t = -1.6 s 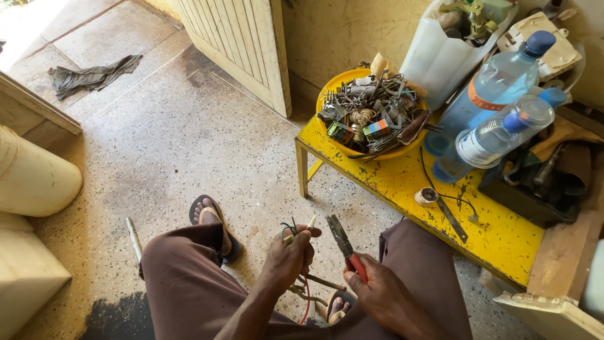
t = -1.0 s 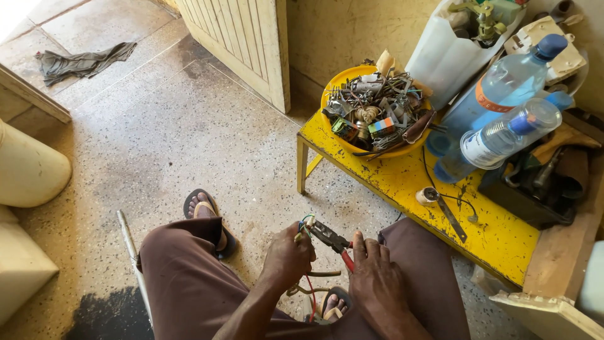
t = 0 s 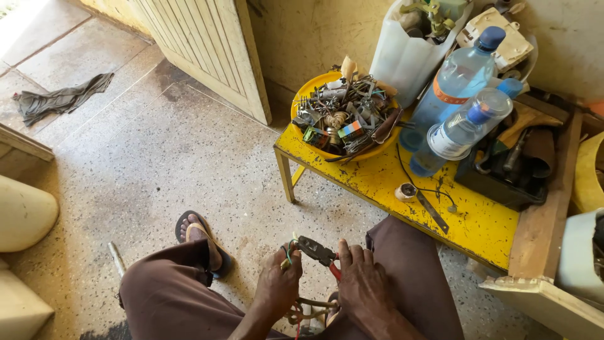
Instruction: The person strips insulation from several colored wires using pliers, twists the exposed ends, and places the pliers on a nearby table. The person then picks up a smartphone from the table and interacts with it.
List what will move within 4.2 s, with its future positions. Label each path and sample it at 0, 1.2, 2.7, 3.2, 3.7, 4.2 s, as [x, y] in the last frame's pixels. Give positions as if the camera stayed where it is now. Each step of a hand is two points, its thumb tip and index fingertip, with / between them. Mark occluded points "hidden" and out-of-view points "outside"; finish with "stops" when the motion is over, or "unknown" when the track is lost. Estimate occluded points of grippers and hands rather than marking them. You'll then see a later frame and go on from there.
red-handled pliers: [327, 259] [322, 279] [441, 228] [465, 222] [468, 216] [468, 216]
bundle of colored wires: [291, 264] [260, 270] [279, 259] [315, 273] [330, 272] [379, 284]
left hand: [296, 250]/[300, 263] [276, 258]/[289, 270] [296, 248]/[306, 263] [330, 262]/[342, 271] [339, 272]/[349, 282] [379, 288]/[380, 287]
right hand: [345, 275]/[342, 241] [320, 303]/[312, 301] [423, 246]/[437, 247] [441, 245]/[478, 227] [419, 229]/[423, 208] [445, 237]/[441, 230]

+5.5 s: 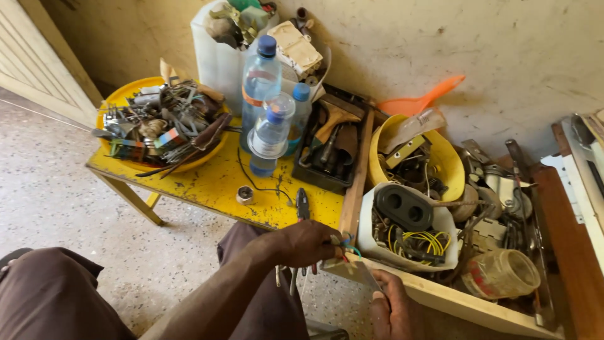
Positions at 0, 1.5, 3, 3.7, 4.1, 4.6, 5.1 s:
bundle of colored wires: [338, 249] [340, 236] stops
flat metal blade: [370, 279] [358, 259] [357, 259] [360, 262] stops
left hand: [343, 251]/[333, 257] [344, 244]/[329, 246] [345, 245]/[322, 252] [348, 260]/[342, 251] [347, 260]/[346, 257] stops
right hand: [378, 293]/[369, 275] [372, 274]/[364, 249] [372, 274]/[363, 248] [374, 275]/[366, 250] [376, 275]/[365, 251] [387, 280]/[367, 255] [382, 277]/[364, 253]

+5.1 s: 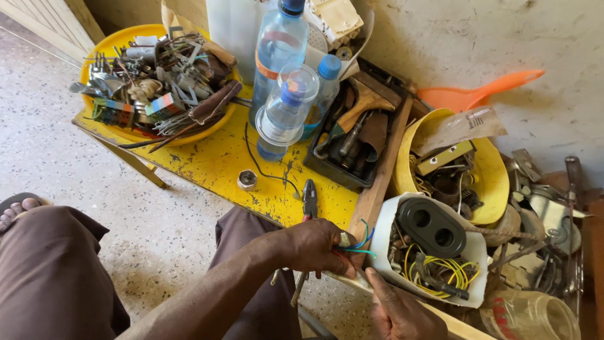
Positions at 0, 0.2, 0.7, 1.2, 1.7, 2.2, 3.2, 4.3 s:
right hand: [390, 298]/[374, 269] [387, 298]/[372, 267] [383, 291]/[369, 266] [370, 287]/[366, 263] [398, 307]/[375, 274] [386, 305]/[375, 277] [389, 299]/[374, 275] [381, 300]/[371, 277]

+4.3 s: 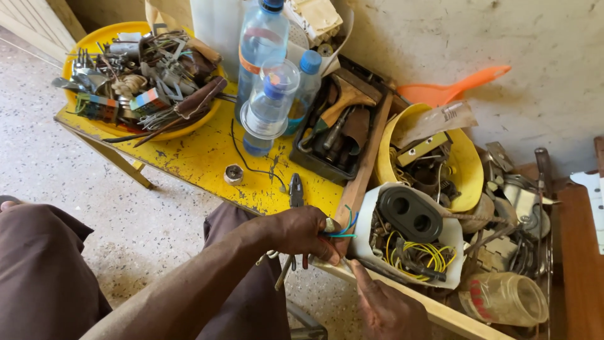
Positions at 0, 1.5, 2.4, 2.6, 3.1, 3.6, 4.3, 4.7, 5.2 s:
bundle of colored wires: [330, 231] [235, 243] [63, 274] [58, 284] [67, 284] [76, 282] [76, 290] [80, 287] [92, 291]
flat metal blade: [348, 265] [279, 248] [128, 250] [119, 263] [124, 261] [125, 263] [134, 263] [136, 257] [146, 251]
left hand: [335, 264]/[337, 259] [257, 248]/[251, 239] [74, 261]/[90, 249] [82, 259]/[88, 258] [85, 267]/[89, 255] [81, 258]/[99, 259] [86, 260]/[91, 267] [78, 262]/[88, 263] [87, 271]/[94, 272]
right hand: [366, 284]/[355, 263] [278, 262]/[275, 252] [97, 256]/[106, 256] [87, 262]/[103, 265] [100, 257]/[108, 259] [106, 258]/[108, 262] [95, 263]/[103, 256] [101, 255]/[100, 265] [113, 256]/[123, 269]

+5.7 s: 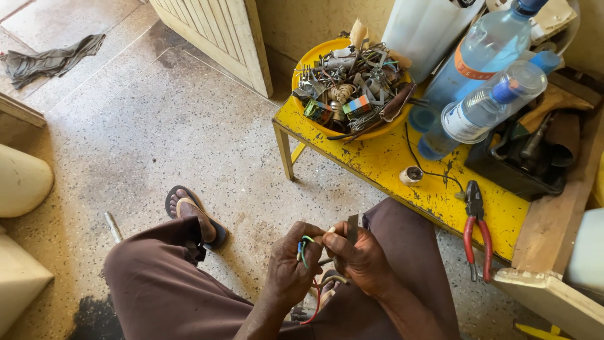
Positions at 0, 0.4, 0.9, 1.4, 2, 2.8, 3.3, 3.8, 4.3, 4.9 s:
bundle of colored wires: [311, 255] [307, 254] [309, 252] [308, 249] [315, 245] [320, 245] [324, 248] [333, 250] [331, 250] [324, 249]
flat metal blade: [352, 231] [351, 238] [347, 250] [351, 240] [356, 229] [349, 236] [363, 230] [370, 231] [368, 230] [361, 231]
left hand: [320, 238]/[324, 242] [322, 237]/[324, 244] [319, 233]/[321, 243] [318, 231]/[321, 235] [317, 231]/[318, 244] [322, 235]/[322, 248] [329, 234]/[331, 248] [341, 256]/[336, 252] [336, 251]/[330, 249] [329, 232]/[339, 256]
right hand: [326, 237]/[333, 241] [328, 245]/[328, 242] [330, 246]/[328, 241] [329, 242]/[328, 233] [338, 229]/[328, 231] [339, 243]/[342, 257] [354, 242]/[356, 253] [359, 240]/[367, 254] [356, 237]/[363, 253] [344, 237]/[347, 248]

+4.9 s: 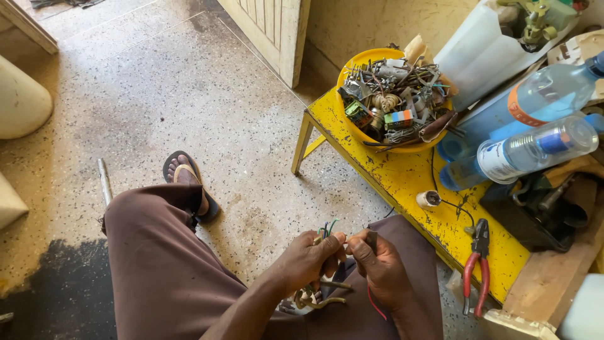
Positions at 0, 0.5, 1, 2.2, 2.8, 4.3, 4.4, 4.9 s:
bundle of colored wires: [332, 249] [314, 244] [311, 250] [323, 244] [507, 315] [528, 313] [528, 313] [523, 310]
flat metal blade: [371, 241] hidden hidden hidden outside outside [556, 339] outside
left hand: [343, 234]/[346, 259] [324, 224]/[322, 245] [323, 223]/[333, 244] [335, 231]/[340, 246] [515, 320]/[510, 323] [546, 323]/[539, 319] [547, 323]/[543, 322] [542, 327]/[531, 310]
right hand: [353, 242]/[353, 254] [320, 252]/[335, 271] [326, 259]/[343, 277] [338, 256]/[347, 274] outside outside outside outside

